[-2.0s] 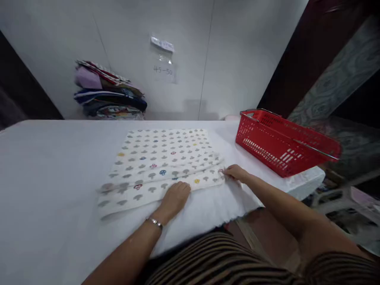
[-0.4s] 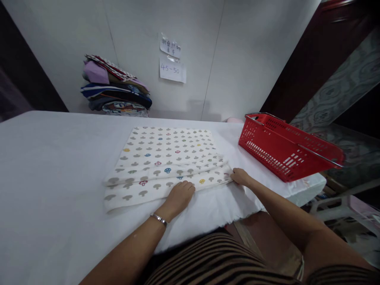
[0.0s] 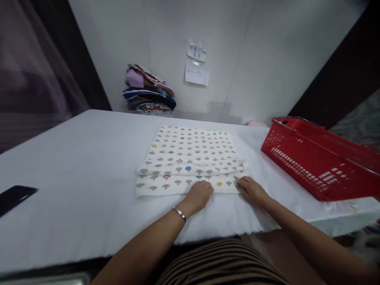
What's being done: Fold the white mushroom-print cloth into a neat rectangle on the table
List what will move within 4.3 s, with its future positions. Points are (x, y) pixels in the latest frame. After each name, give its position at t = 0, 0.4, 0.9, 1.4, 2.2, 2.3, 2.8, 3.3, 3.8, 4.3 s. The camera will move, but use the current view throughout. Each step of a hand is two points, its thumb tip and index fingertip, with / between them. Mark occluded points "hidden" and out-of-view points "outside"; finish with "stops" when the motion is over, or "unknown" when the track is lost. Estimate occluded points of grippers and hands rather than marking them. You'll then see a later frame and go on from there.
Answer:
white mushroom-print cloth: (192, 160) (194, 161) (195, 161) (198, 160) (199, 161) (200, 159) (200, 154) (198, 160) (200, 162) (201, 162)
left hand: (208, 193)/(210, 195) (207, 193)/(209, 195) (205, 177)/(206, 180) (188, 167)/(187, 165) unknown
right hand: (241, 186)/(237, 185) (230, 195)/(223, 192) (232, 165)/(227, 165) (229, 164)/(227, 164) (237, 164)/(237, 165) (233, 153)/(234, 153) (239, 150)/(236, 151) (244, 185)/(238, 187) (244, 193)/(237, 192) (237, 193)/(231, 192)

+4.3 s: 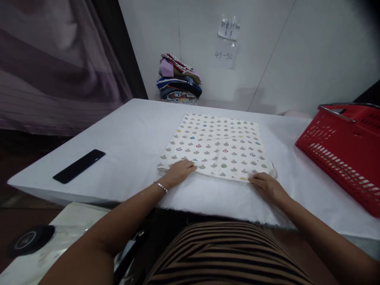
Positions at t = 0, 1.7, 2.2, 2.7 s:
left hand: (192, 168)/(195, 168) (160, 166)/(165, 161) (163, 163)/(163, 156) (157, 165)/(154, 156)
right hand: (253, 182)/(247, 181) (270, 181)/(264, 178) (264, 172)/(270, 164) (265, 173)/(271, 166)

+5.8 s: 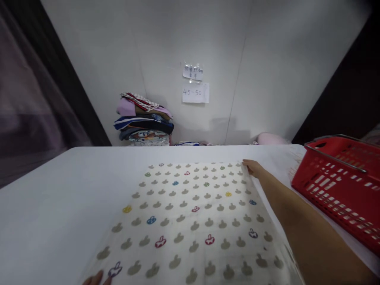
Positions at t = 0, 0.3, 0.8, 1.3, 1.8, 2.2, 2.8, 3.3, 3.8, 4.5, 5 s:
white mushroom-print cloth: (193, 220) (192, 223) (192, 223) (192, 223) (192, 223) (192, 223) (192, 223) (192, 223) (192, 223) (190, 265) (187, 266)
right hand: (242, 162)/(243, 159) (220, 171)/(217, 163) (199, 176)/(199, 167) (172, 178)/(174, 170) (142, 188)/(146, 177) (153, 192)/(155, 180) (204, 205)/(202, 190) (257, 207)/(255, 194) (303, 244)/(292, 227) outside outside

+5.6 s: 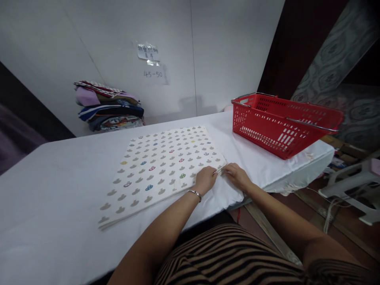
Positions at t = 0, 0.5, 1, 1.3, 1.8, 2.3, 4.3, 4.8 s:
white mushroom-print cloth: (163, 167) (164, 167) (165, 167) (165, 167) (166, 166) (174, 163) (179, 164) (181, 161)
left hand: (216, 173)/(217, 174) (215, 172)/(216, 173) (219, 172)/(219, 176) (218, 169)/(220, 170) (219, 174)/(221, 176) (220, 179)/(222, 177) (110, 221)/(113, 227) (112, 223)/(116, 224)

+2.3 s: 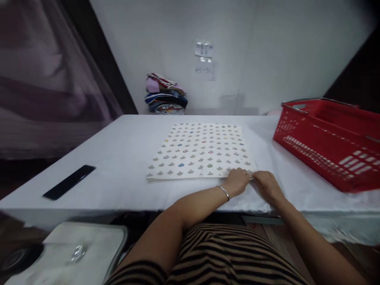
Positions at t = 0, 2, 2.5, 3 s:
left hand: (245, 180)/(247, 179) (150, 177)/(151, 182) (151, 179)/(153, 181) (150, 179)/(150, 179)

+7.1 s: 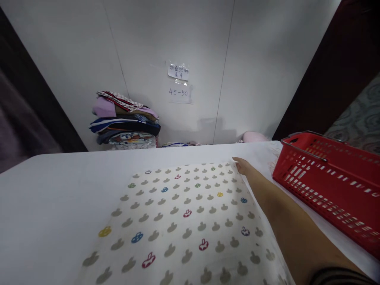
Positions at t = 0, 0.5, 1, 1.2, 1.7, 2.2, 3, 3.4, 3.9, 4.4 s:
white mushroom-print cloth: (184, 222) (185, 224) (194, 225) (191, 225) (191, 225) (191, 225) (190, 219) stops
right hand: (231, 159)/(228, 161) (229, 162)/(231, 158) (229, 164)/(231, 159) (218, 169)/(218, 163) (212, 171)/(214, 165) (202, 177)/(203, 167) (225, 161)/(226, 161) (226, 159)/(222, 164) (226, 160)/(228, 155) (228, 161)/(228, 157)

